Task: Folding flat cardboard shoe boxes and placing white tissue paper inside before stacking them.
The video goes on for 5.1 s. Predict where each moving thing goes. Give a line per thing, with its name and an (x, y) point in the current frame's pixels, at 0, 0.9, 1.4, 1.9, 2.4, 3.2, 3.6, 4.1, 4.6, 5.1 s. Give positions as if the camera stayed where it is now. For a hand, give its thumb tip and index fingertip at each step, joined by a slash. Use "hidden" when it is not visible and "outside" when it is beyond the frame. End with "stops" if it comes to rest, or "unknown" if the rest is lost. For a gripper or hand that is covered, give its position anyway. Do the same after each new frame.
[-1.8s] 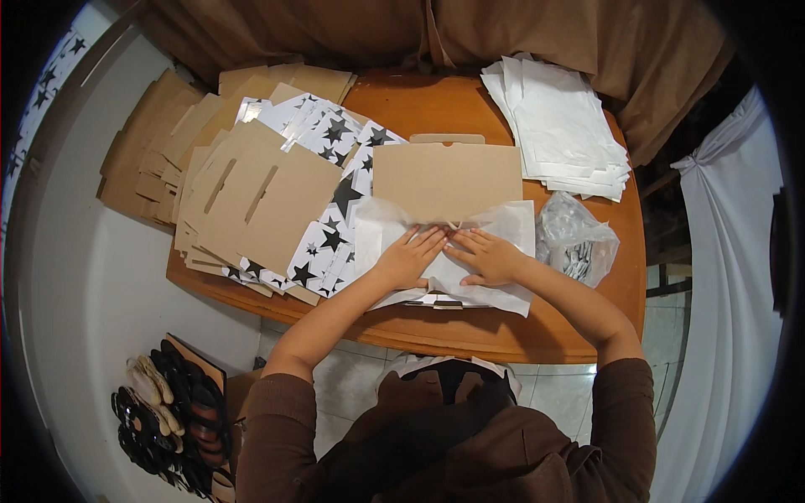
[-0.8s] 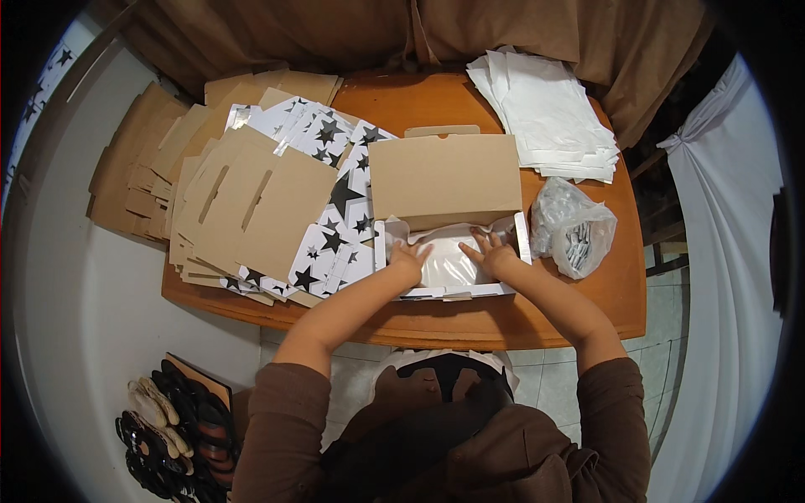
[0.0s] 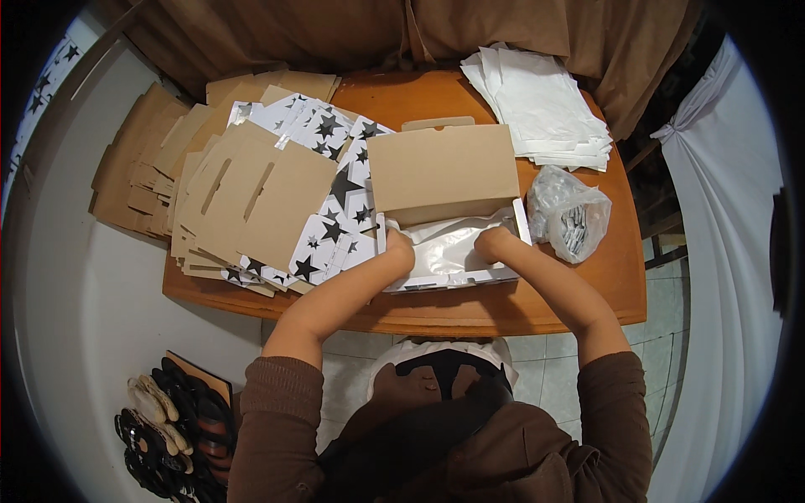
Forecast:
small silica gel packet: hidden hidden (556, 231) (527, 226) (437, 256) stops
left hand: (393, 269)/(399, 249) (539, 235)/(531, 231) (560, 246)/(557, 237) (533, 228)/(526, 225) (365, 263)/(365, 259) (398, 276)/(385, 274) (390, 279)/(381, 291) (388, 271)/(370, 289) (396, 275)/(383, 292) (392, 280)/(383, 287)
right hand: (488, 256)/(488, 253) (555, 225)/(552, 221) (567, 235)/(565, 229) (542, 223)/(539, 219) (447, 237)/(437, 223) (384, 223)/(388, 223) (387, 222)/(387, 222) (405, 180)/(388, 165) (455, 128)/(450, 109) (388, 246)/(375, 233)

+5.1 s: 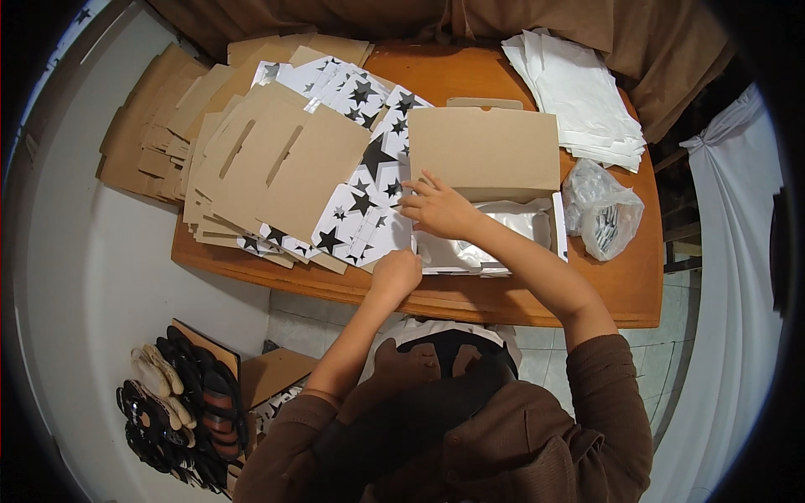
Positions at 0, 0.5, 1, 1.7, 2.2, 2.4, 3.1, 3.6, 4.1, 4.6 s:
star-patterned shoe box: (485, 201) (486, 196) (488, 197) (495, 226) (497, 226) (496, 224) (490, 218) (489, 224) stops
left hand: (418, 258)/(407, 264) (422, 257)/(411, 262) (428, 239)/(407, 232) (446, 245)/(444, 224) (468, 240)/(482, 225) (463, 246)/(480, 230) (442, 241)/(468, 224) (452, 264)/(465, 246) (458, 270)/(464, 257) (456, 267)/(462, 259)
right hand: (417, 222)/(404, 208) (415, 197)/(421, 198) (483, 110)/(480, 84) (548, 192)/(539, 178) (526, 252)/(527, 226) (524, 259)/(522, 228) (519, 255)/(512, 230) (520, 268)/(513, 244) (519, 275)/(519, 258) (518, 271)/(516, 260)

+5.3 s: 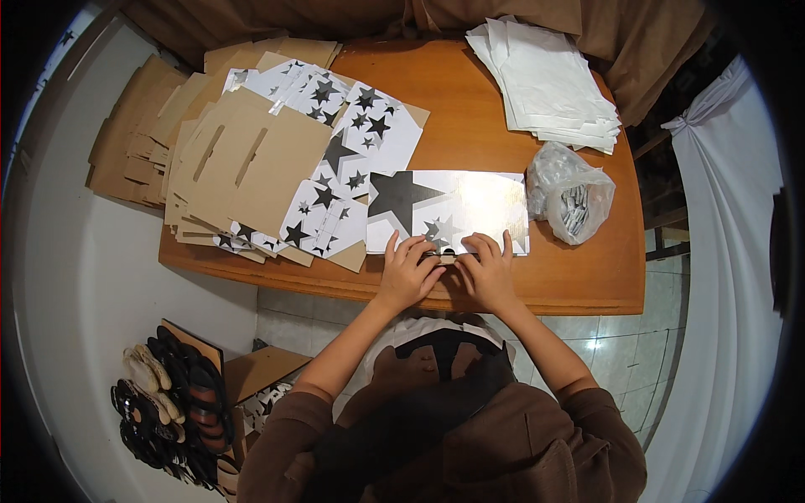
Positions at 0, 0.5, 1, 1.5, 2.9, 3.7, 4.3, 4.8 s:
star-patterned shoe box: (448, 214) (448, 213) (448, 214) (448, 213) (447, 213) (478, 194) (488, 193) (508, 181)
left hand: (441, 268)/(436, 263) (437, 263)/(435, 258) (433, 268)/(439, 259) (437, 264)/(445, 239) (448, 256)/(443, 233) (438, 197)/(442, 168) (471, 278)/(442, 216) (477, 237)/(514, 197)
right hand: (458, 268)/(461, 260) (460, 275)/(456, 261) (462, 269)/(454, 260) (461, 263)/(461, 256) (476, 173)/(477, 175) (523, 211)/(529, 199) (537, 227)/(535, 193) (540, 222)/(541, 188)

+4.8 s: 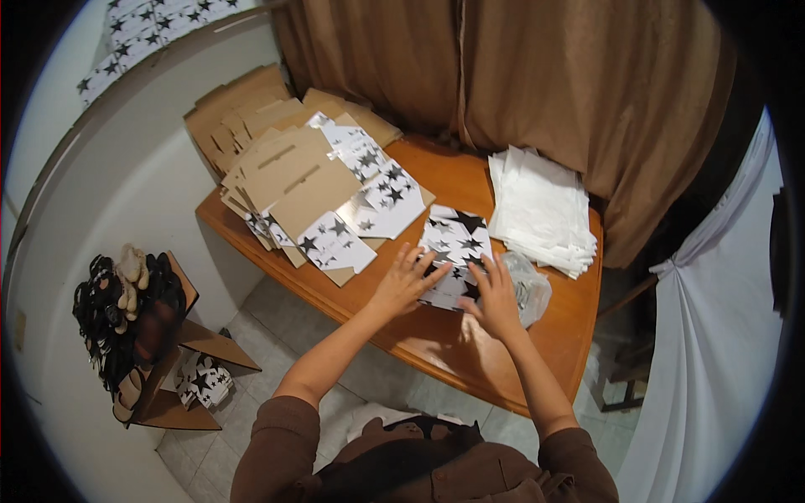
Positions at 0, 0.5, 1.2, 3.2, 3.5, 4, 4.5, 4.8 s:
star-patterned shoe box: (453, 255) (404, 198) (115, 78) (78, 66) (81, 59) (88, 58) stops
left hand: (421, 295)/(451, 265) (385, 257)/(403, 211) (129, 140)/(121, 108) (74, 98)/(71, 64) (81, 88)/(67, 70) (89, 92)/(73, 84) (86, 80)/(74, 75) (92, 77)/(81, 68)
right hand: (467, 292)/(475, 266) (431, 256)/(414, 212) (154, 108)/(125, 104) (103, 70)/(82, 59) (98, 75)/(88, 59) (104, 74)/(100, 60) (102, 49)/(99, 35) (108, 32)/(113, 18)

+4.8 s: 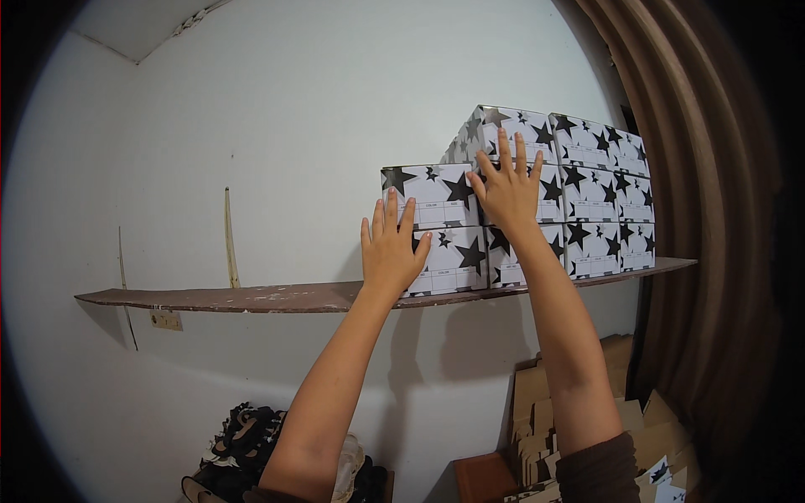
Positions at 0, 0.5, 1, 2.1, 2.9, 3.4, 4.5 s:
left hand: (427, 236)/(410, 200) (442, 251)/(405, 209) (444, 307)/(427, 277) unknown
right hand: (471, 173)/(481, 152) (464, 241)/(472, 205) (460, 295)/(469, 281) unknown

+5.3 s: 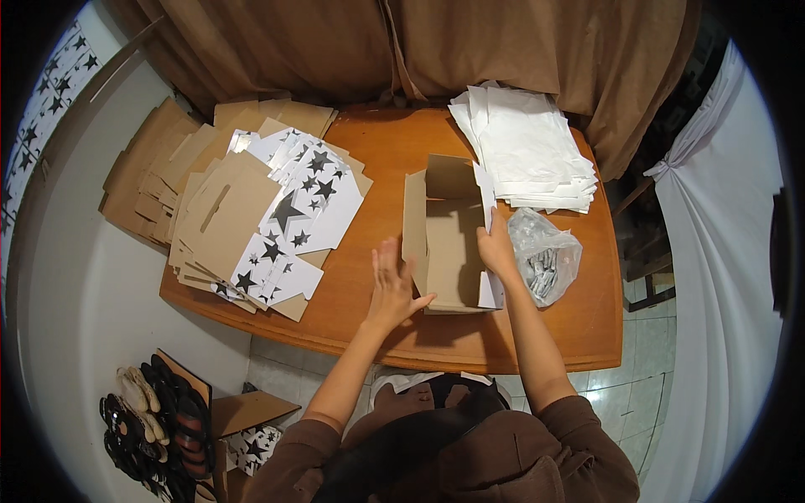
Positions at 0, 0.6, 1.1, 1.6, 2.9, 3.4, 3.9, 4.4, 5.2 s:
left hand: (430, 286)/(406, 247) (422, 303)/(398, 248) (422, 203)/(422, 164) (420, 218)/(426, 179) (442, 271)/(438, 272) (444, 269)/(443, 269) (449, 189)/(456, 160) (440, 218)/(451, 208) (445, 207)/(443, 203)
right hand: (483, 226)/(495, 207) (461, 231)/(483, 203) (454, 247)/(477, 212) (454, 256)/(477, 220) (455, 251)/(476, 221) (473, 244)/(475, 219) (455, 230)/(474, 203) stops

